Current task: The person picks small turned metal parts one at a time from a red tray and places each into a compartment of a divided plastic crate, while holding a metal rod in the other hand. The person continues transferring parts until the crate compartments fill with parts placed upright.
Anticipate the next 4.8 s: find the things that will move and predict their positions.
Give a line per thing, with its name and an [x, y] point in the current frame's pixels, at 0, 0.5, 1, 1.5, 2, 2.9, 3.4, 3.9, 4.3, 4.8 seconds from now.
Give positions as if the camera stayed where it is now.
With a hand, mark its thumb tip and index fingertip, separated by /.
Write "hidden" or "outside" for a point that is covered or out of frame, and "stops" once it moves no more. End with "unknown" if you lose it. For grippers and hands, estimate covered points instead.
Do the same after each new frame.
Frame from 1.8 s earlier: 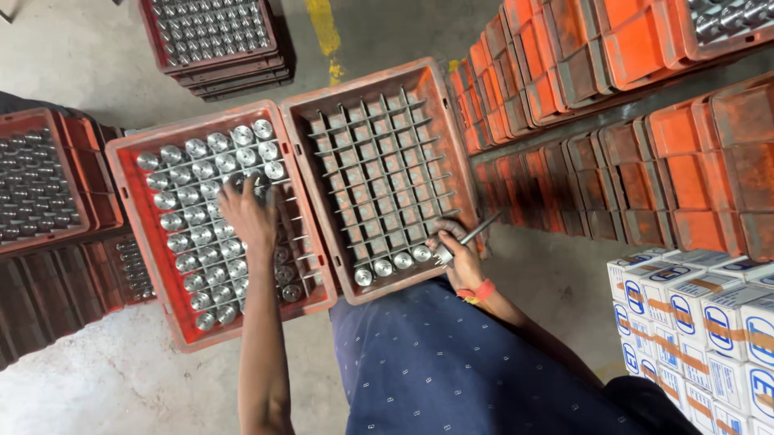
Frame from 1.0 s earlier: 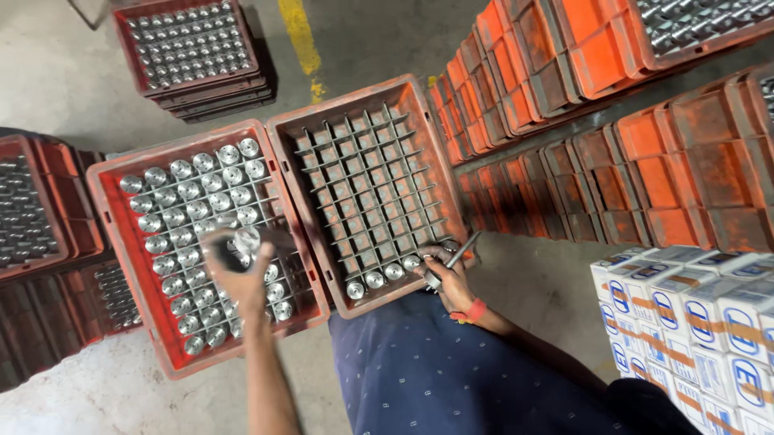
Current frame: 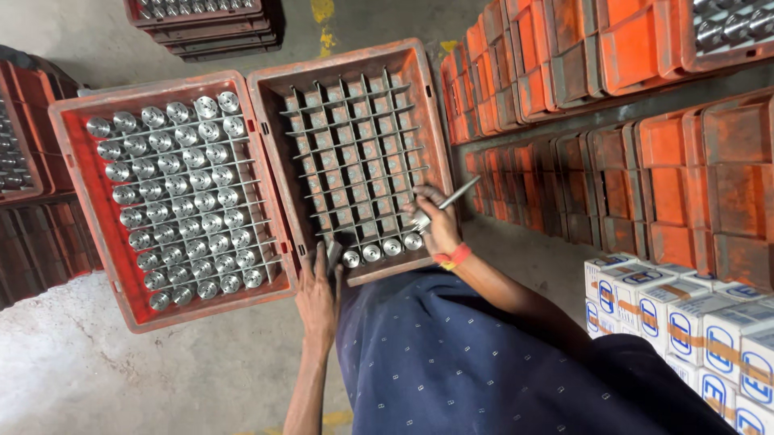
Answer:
metal rod gauge: [445, 203] [491, 179] [460, 187] [472, 210] [452, 257] [409, 223] [444, 222] [446, 249] [457, 258] [412, 224]
turned metal part: [233, 126] [233, 126] [233, 126] [233, 126] [229, 143] [385, 263] [343, 241] stops
turned metal part: [227, 101] [227, 101] [227, 101] [227, 101] [227, 101] [227, 101] [227, 101] [227, 101] [207, 132] [380, 273]
left hand: [341, 268]/[326, 246] [166, 268]/[117, 279] [147, 257]/[135, 272] [252, 145]/[229, 125] [256, 154]/[222, 136] [401, 274]/[388, 251] [336, 264]/[336, 245] [251, 113]/[216, 87] [232, 136]/[197, 120] [390, 275]/[379, 259]
right hand: [417, 198]/[413, 189] [470, 170]/[477, 153] [442, 188]/[458, 148] [477, 187]/[464, 187] [430, 249]/[417, 261] [386, 224]/[381, 242] [424, 213]/[414, 221] [428, 235]/[412, 243] [434, 243]/[421, 244] [383, 233]/[381, 222]

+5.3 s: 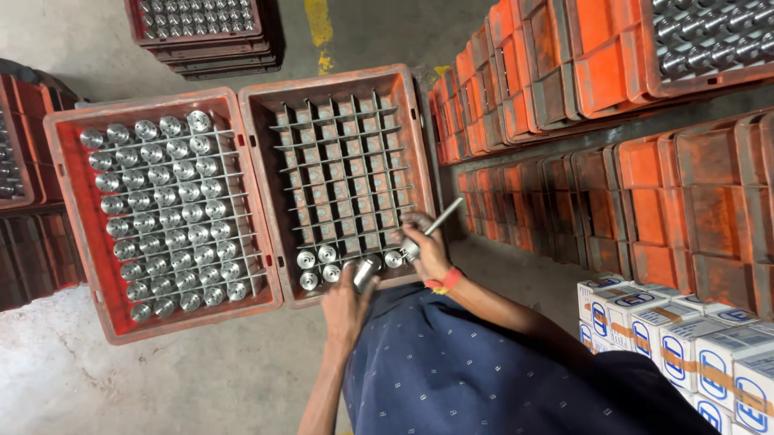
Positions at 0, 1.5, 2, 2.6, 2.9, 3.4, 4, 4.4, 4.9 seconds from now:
metal rod gauge: [434, 226] [403, 237] [423, 233] [445, 244] [436, 247] [429, 247] [423, 246] [465, 226] [454, 251]
turned metal part: [364, 273] [348, 249] stops
turned metal part: hidden [344, 269] [395, 277] [368, 244] stops
turned metal part: [237, 290] [237, 290] [237, 290] [237, 290] [244, 289] [209, 316] [397, 276] [389, 244] [389, 240]
left hand: [378, 280]/[358, 263] [359, 268]/[346, 260] [409, 285]/[390, 262] [298, 279]/[292, 271] [263, 286]/[234, 286] [242, 303]/[217, 285] [406, 283]/[394, 265] [384, 270]/[382, 244] [242, 292]/[224, 283]
right hand: [403, 228]/[401, 220] [376, 240]/[373, 232] [398, 235]/[396, 227] [419, 242]/[417, 234] [409, 248]/[408, 241] [400, 251]/[398, 244] [392, 244]/[392, 240] [435, 222]/[434, 214] [429, 246]/[426, 238]

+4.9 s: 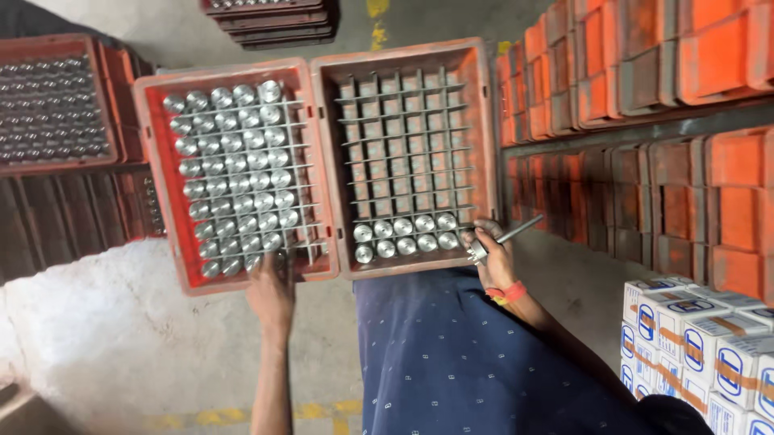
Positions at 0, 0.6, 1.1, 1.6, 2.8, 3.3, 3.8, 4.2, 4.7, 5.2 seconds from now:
metal rod gauge: [504, 238] [468, 238] [454, 224] [491, 227] [486, 237] [447, 222] [469, 223] [465, 223] [498, 214] [478, 227]
turned metal part: [276, 256] [254, 259] [392, 245] [460, 260] [467, 219] stops
turned metal part: hidden hidden hidden hidden [260, 266] [372, 232] [441, 259] [438, 256] [366, 215] [360, 213]
left hand: [295, 260]/[279, 249] [263, 272]/[235, 254] [399, 250]/[389, 239] [461, 270]/[446, 256] [267, 275]/[248, 264] [383, 239]/[372, 233] [447, 272]/[439, 255] [445, 273]/[437, 258] [360, 236]/[370, 206] [304, 232]/[287, 216]
right hand: [478, 230]/[476, 222] [439, 238]/[437, 230] [425, 223]/[425, 217] [463, 222]/[462, 219] [459, 234]/[456, 226] [418, 223]/[417, 216] [438, 227]/[436, 222] [433, 227]/[428, 223] [474, 202]/[474, 193] [450, 215]/[446, 214]

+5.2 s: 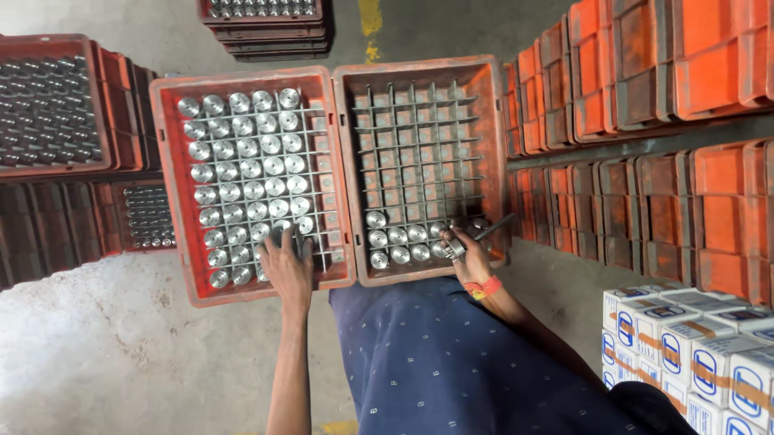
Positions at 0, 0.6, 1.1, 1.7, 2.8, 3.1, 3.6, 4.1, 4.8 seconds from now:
metal rod gauge: [481, 236] [478, 243] [485, 235] [521, 218] [476, 241] [465, 233] [470, 232] [505, 225] [477, 231]
turned metal part: [305, 225] [296, 240] [451, 267] [397, 223] stops
turned metal part: hidden hidden hidden hidden [262, 269] [387, 240] [452, 260] [410, 218] [416, 214]
left hand: [310, 241]/[293, 225] [303, 250]/[298, 224] [453, 279]/[444, 261] [387, 246]/[385, 217] [249, 266]/[235, 249] [396, 244]/[385, 244] [453, 272]/[434, 252] [387, 248]/[400, 221] [311, 209]/[287, 194]
right hand: [454, 224]/[449, 223] [452, 242]/[449, 234] [453, 235]/[451, 232] [492, 210]/[492, 201] [446, 241]/[445, 234] [435, 231]/[434, 225] [442, 232]/[440, 225] [479, 216]/[478, 207] [449, 226]/[448, 219]

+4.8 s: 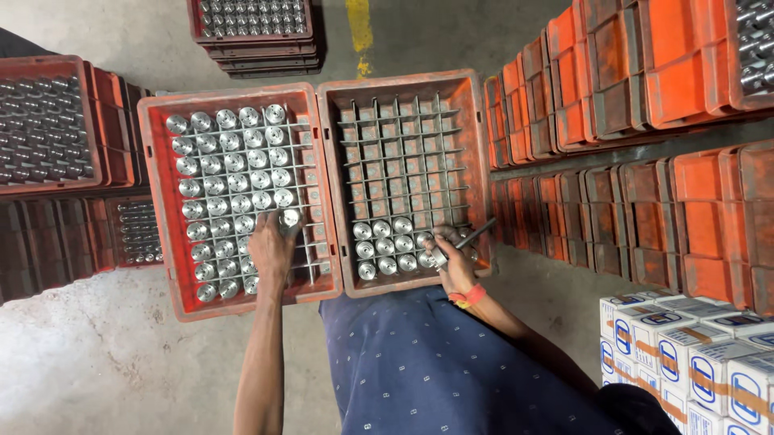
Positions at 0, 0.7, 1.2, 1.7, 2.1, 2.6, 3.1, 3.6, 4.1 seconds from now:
metal rod gauge: [466, 240] [465, 233] [503, 226] [498, 249] [471, 245] [454, 241] [477, 249] [524, 238] [504, 254]
turned metal part: [290, 217] [432, 269] [427, 250] [422, 222] stops
turned metal part: [265, 220] [265, 220] [265, 220] [265, 220] [267, 221] [313, 234] [448, 274] [440, 223] [441, 219]
left hand: [300, 221]/[276, 207] [434, 277]/[423, 263] [432, 265]/[412, 243] [328, 238]/[318, 228] [282, 218]/[254, 205] [342, 239]/[329, 229] [449, 291]/[443, 278] [417, 252]/[427, 218] [297, 213]/[283, 201]
right hand: [438, 236]/[437, 229] [433, 235]/[433, 230] [471, 220]/[471, 212] [471, 241]/[469, 232] [444, 240]/[442, 233] [426, 247]/[423, 239] [445, 247]/[443, 243] [494, 227]/[494, 220] [477, 244]/[476, 238]

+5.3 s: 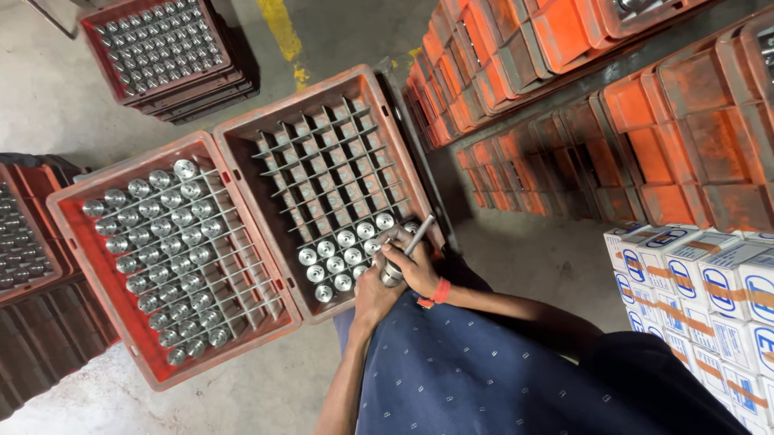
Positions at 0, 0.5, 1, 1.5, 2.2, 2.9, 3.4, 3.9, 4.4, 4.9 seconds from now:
metal rod gauge: [414, 242] [482, 194] [468, 227] [438, 236] [401, 242] [467, 203] [436, 228] [424, 237] [400, 241] [405, 227]
turned metal part: [392, 274] [402, 217] stops
turned metal part: [200, 255] [200, 255] [200, 255] [167, 300] [382, 276] [299, 240] stops
turned metal part: [212, 228] [212, 228] [212, 228] [212, 228] [212, 228] [212, 228] [214, 226] [241, 264] [381, 278] [385, 271]
left hand: [407, 279]/[392, 267] [400, 240]/[394, 215] [239, 256]/[215, 249] [197, 286]/[163, 289] [400, 277]/[379, 260] [303, 256]/[301, 230] [235, 218]/[205, 209] [276, 251]/[264, 252] [399, 281]/[383, 262] [402, 280]/[392, 267]
right hand: [382, 248]/[380, 244] [452, 190]/[450, 183] [439, 223]/[436, 218] [409, 238]/[406, 232] [374, 246]/[371, 243] [439, 200]/[436, 194] [410, 227]/[406, 222] [397, 244]/[394, 236] [372, 248]/[369, 244] [375, 244]/[370, 242]

